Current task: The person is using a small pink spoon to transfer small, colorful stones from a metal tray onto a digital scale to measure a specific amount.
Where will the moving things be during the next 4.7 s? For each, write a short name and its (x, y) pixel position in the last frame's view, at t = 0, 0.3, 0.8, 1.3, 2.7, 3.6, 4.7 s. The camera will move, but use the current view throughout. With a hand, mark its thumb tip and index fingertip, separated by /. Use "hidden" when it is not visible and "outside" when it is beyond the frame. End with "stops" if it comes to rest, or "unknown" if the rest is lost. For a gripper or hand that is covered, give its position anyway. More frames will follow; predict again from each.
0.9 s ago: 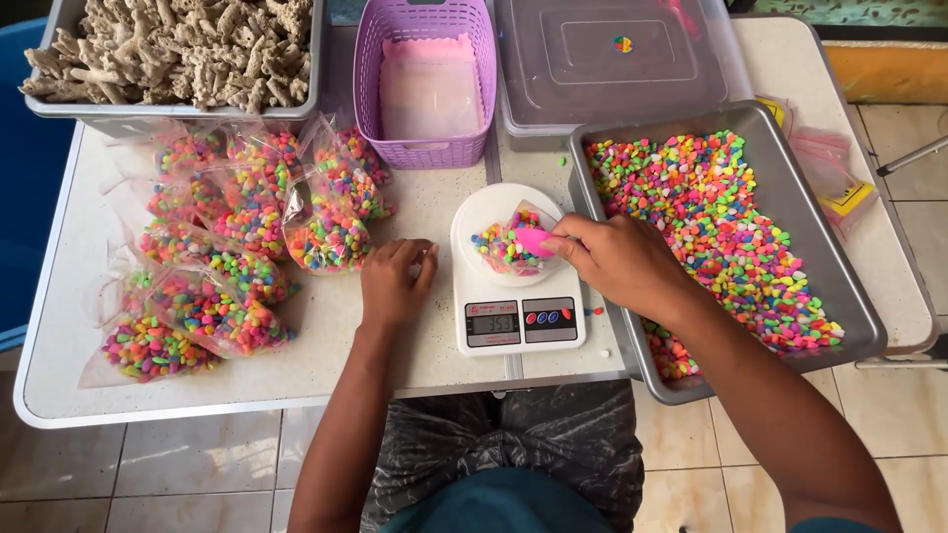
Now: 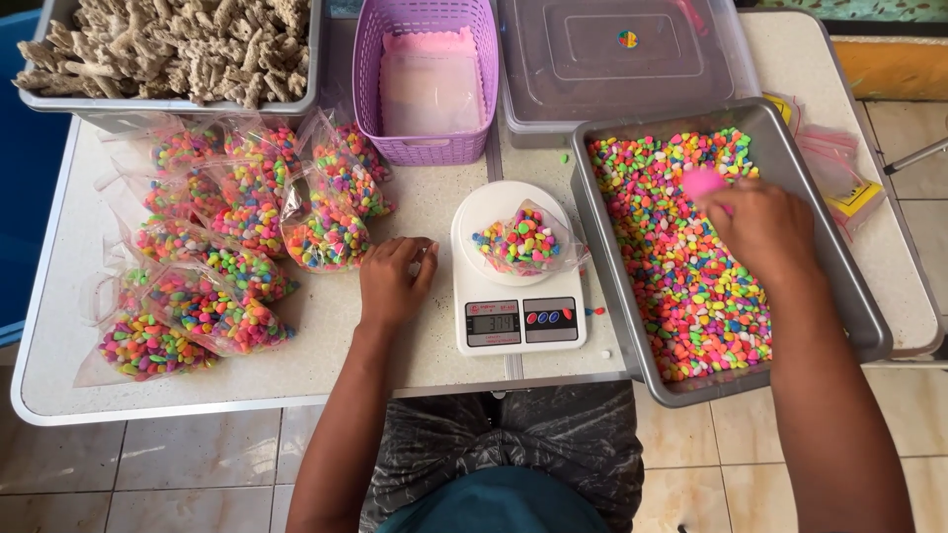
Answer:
small pink spoon: (707, 188) (670, 235) (656, 239) (660, 237) (595, 247) (616, 194) (652, 237)
right hand: (707, 207)/(704, 205) (663, 252)/(652, 250) (642, 249)/(634, 244) (637, 241)/(630, 236) (595, 260)/(582, 258) (636, 200)/(620, 202) (652, 218)/(668, 180)

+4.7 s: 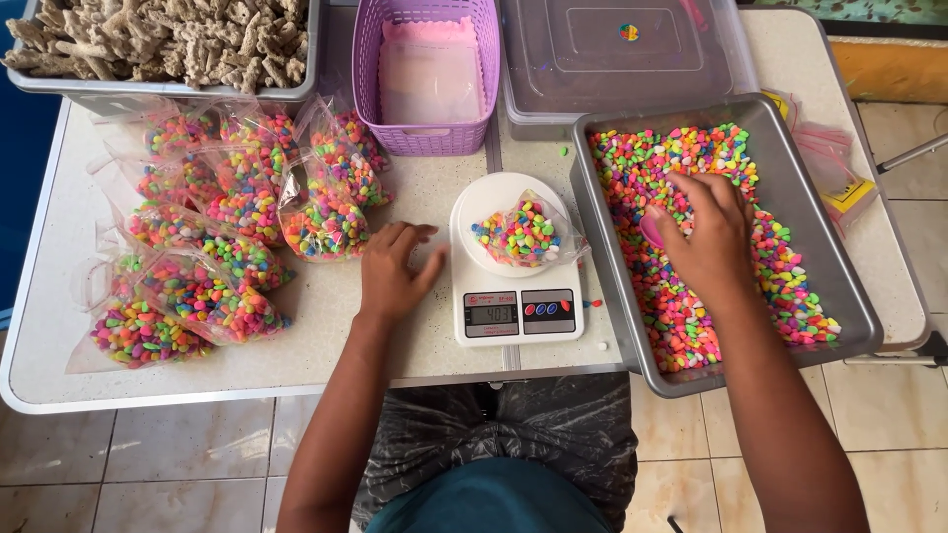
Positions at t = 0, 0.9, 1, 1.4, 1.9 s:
small pink spoon: (653, 230) (698, 249) stops
small clear bag of colorful stones: (520, 234) (530, 230) (526, 231) (523, 247) (422, 267)
left hand: (444, 244)/(434, 234) (533, 262)/(533, 199) (536, 261)/(532, 198) (533, 271)/(529, 218) (448, 283)/(416, 251)
right hand: (653, 211)/(669, 173) (584, 244)/(577, 244) (590, 234)/(586, 234) (595, 237)/(590, 234) (578, 248)/(582, 245)

